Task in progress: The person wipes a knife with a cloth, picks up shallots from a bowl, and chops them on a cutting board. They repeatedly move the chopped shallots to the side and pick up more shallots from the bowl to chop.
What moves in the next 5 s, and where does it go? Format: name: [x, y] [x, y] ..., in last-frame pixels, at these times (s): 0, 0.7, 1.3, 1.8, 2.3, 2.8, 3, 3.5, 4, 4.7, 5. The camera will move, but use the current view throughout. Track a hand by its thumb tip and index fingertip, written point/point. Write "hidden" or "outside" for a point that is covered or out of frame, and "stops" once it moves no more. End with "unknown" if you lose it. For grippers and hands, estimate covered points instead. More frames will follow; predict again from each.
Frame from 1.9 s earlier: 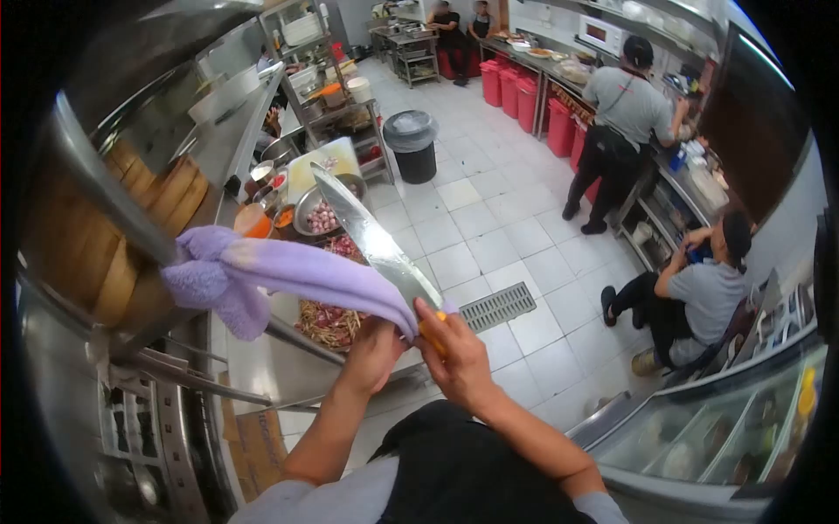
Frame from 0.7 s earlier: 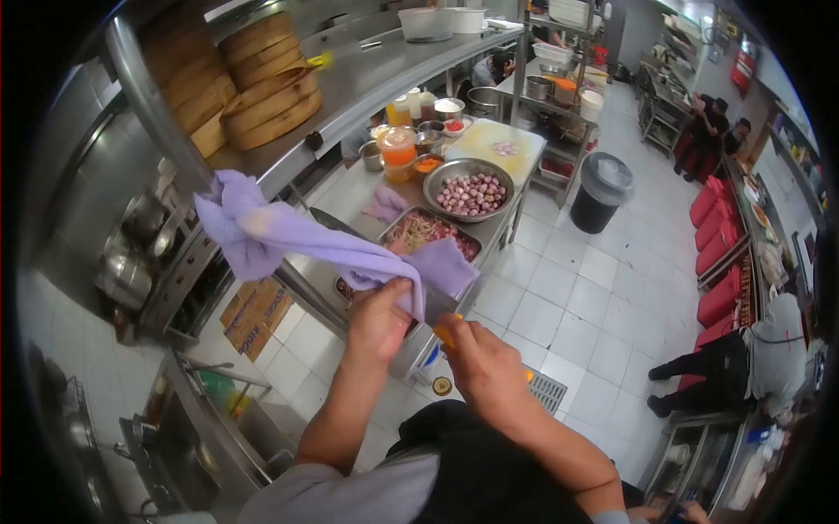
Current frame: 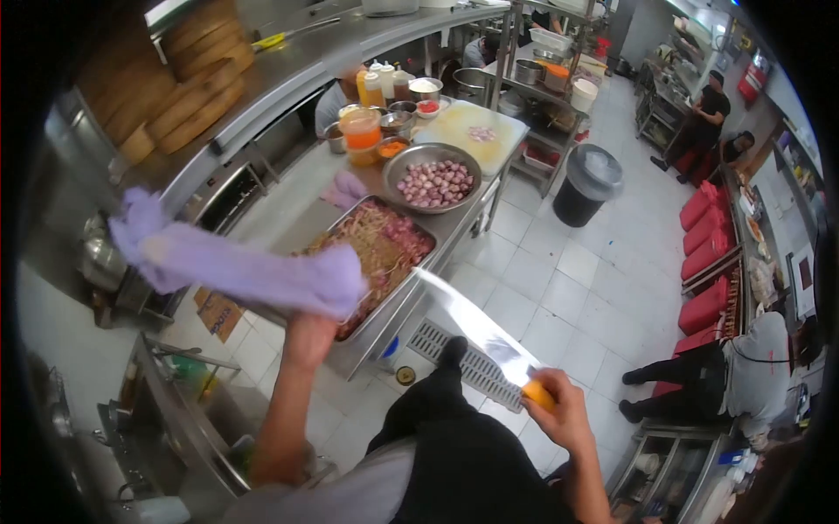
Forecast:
chef's knife with orange handle: [488, 337] [553, 236] [506, 151] [499, 137] [494, 136] [493, 134] [495, 140] [498, 148] stops
long knotted purple cloth: [236, 271] [233, 254] stops
handful of peeled shallots: hidden hidden hidden hidden [449, 151] [476, 142] [476, 142] [477, 140] [477, 143] [478, 136] [478, 136]
left hand: [306, 294]/[321, 275] [437, 343]/[443, 347] [468, 248]/[467, 257] [458, 163]/[454, 159] [457, 149]/[452, 151] [478, 141]/[475, 140] [478, 142]/[476, 140] [482, 142]/[477, 138] [480, 144]/[476, 140] [479, 135]/[477, 135] [479, 135]/[479, 135]
right hand: [527, 400]/[536, 376] [568, 264]/[567, 262] [531, 158]/[526, 161] [524, 143]/[521, 147] [517, 138]/[514, 143] [520, 141]/[516, 139] [522, 148]/[516, 143] [524, 156]/[523, 152] stops

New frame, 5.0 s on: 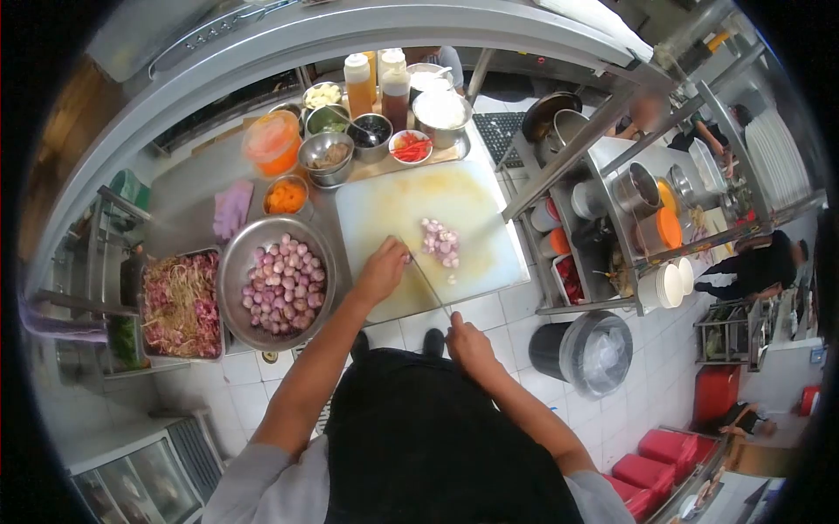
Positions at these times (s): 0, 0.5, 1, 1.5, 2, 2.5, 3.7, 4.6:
left hand: [404, 257]/[406, 256] [403, 257]/[405, 255] [401, 259]/[403, 258] [401, 258]/[402, 256] [407, 260]/[405, 258] [401, 260]/[404, 257] [399, 261]/[401, 256] [306, 268]/[305, 258]

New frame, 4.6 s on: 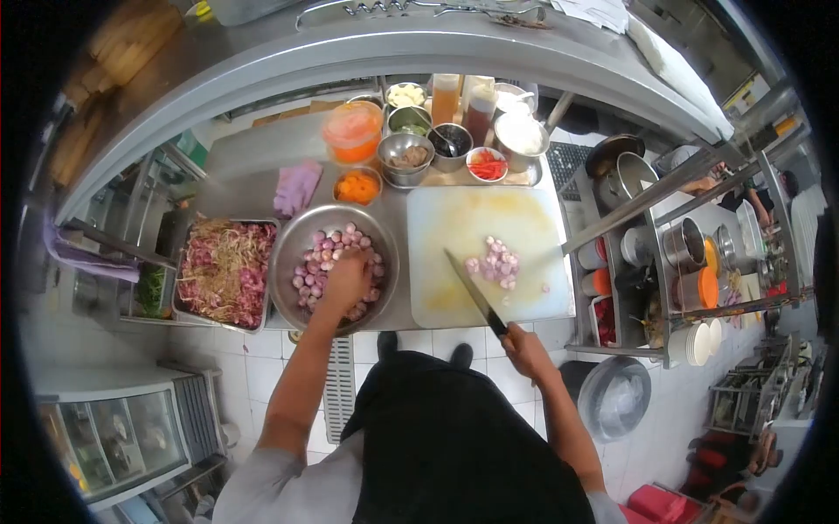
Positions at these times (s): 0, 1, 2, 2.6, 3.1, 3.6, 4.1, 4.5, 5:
handful of peeled shallots: [358, 261] [447, 264] [454, 271] [458, 265] [461, 275] stops
left hand: [368, 261]/[369, 251] [457, 272]/[459, 259] [457, 274]/[457, 267] [457, 273]/[463, 265] [469, 279]/[462, 273] [471, 276]/[468, 273] [468, 275]/[469, 274] stops
right hand: [503, 337]/[511, 337] [500, 342]/[505, 341] [488, 355]/[496, 347] [498, 348]/[503, 347] [503, 355]/[509, 354] [500, 354]/[508, 353] [498, 358]/[505, 355] [492, 356]/[499, 350] [492, 362]/[498, 358]

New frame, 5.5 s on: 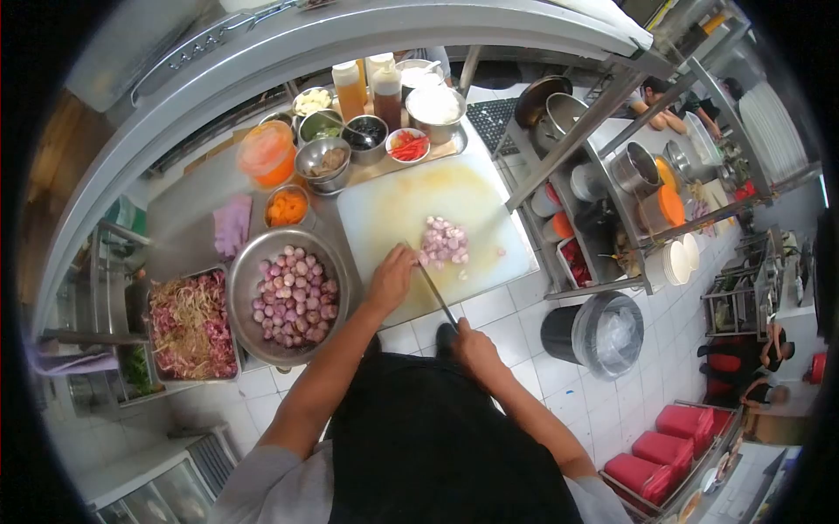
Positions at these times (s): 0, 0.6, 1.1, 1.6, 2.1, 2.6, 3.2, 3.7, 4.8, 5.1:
left hand: [412, 262]/[414, 260] [411, 259]/[412, 254] [416, 261]/[414, 259] [411, 259]/[414, 257] [412, 262]/[414, 259] [411, 262]/[413, 258] [411, 262]/[413, 256] [410, 263]/[412, 257] [422, 288]/[429, 260] [343, 263]/[338, 248]
right hand: [455, 337]/[462, 332] [464, 329]/[471, 324] [455, 331]/[464, 326] [466, 341]/[473, 335] [460, 337]/[467, 331] [461, 332]/[468, 324] [469, 338]/[477, 332] [469, 335]/[477, 329] [459, 316]/[462, 323] [467, 314]/[471, 320]

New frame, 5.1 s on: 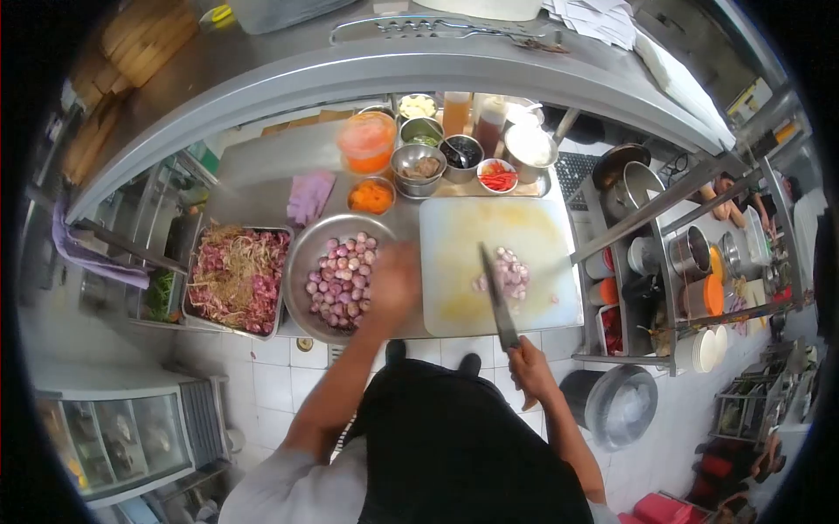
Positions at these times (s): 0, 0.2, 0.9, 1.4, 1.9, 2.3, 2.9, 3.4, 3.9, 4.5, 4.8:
chef's knife with orange handle: [502, 314] [487, 319] [493, 312] [489, 316] [484, 319] [504, 313] [491, 321] [493, 318] [491, 322] [500, 316] [492, 320]
handful of peeled shallots: hidden [360, 256] [466, 280] [464, 278] [464, 280] [474, 281] [475, 281] [474, 280] [475, 281] [471, 278] [469, 282]
left hand: [415, 265]/[414, 250] [375, 260]/[371, 244] [464, 288]/[468, 280] [467, 285]/[468, 281] [466, 286]/[467, 281] [478, 284]/[479, 278] [475, 284]/[477, 280] [473, 283]/[475, 281] stops
right hand: [513, 346]/[514, 352] [507, 355]/[511, 359] [501, 355]/[509, 353] [499, 362]/[507, 358] [492, 360]/[499, 356] [512, 356]/[519, 356] [500, 364]/[508, 362] [501, 364]/[509, 360] [500, 367]/[507, 364] [511, 357]/[517, 357] [502, 362]/[509, 361]

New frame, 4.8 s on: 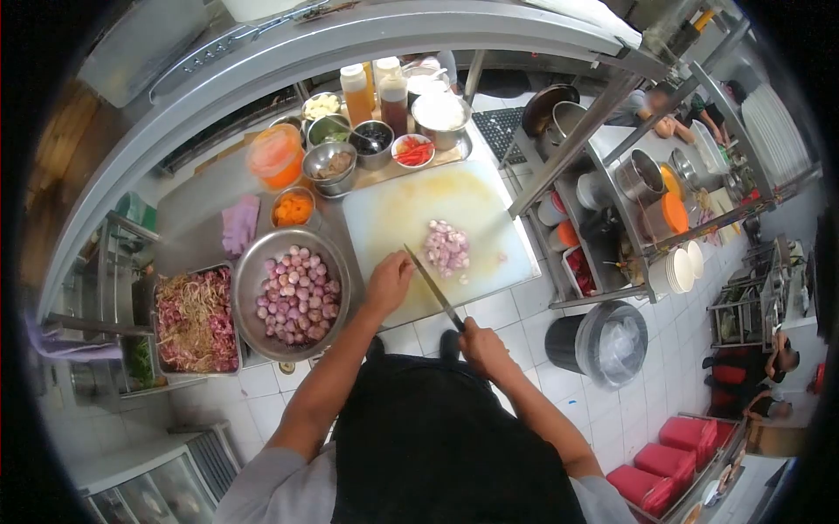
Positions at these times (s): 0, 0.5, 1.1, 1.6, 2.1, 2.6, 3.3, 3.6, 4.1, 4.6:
chef's knife with orange handle: [440, 296] [442, 297] [438, 295] [434, 290] [432, 286] [429, 273] [447, 268] [433, 278] [443, 278] [440, 290]
handful of peeled shallots: hidden hidden hidden hidden hidden hidden [303, 262] [308, 258] [407, 262] [408, 263]
left hand: [410, 267]/[408, 264] [408, 267]/[409, 265] [407, 268]/[409, 265] [406, 268]/[407, 264] [406, 270]/[406, 266] [404, 275]/[405, 267] [314, 266]/[310, 257] [317, 260]/[309, 249] [410, 269]/[408, 261] [406, 265]/[407, 261]
right hand: [462, 336]/[469, 332] [467, 342]/[475, 335] [461, 335]/[469, 329] [458, 333]/[466, 325] [460, 331]/[468, 325] [452, 314]/[458, 307] [474, 306]/[481, 300] [461, 312]/[469, 312] [463, 319]/[472, 317] [459, 333]/[466, 327]

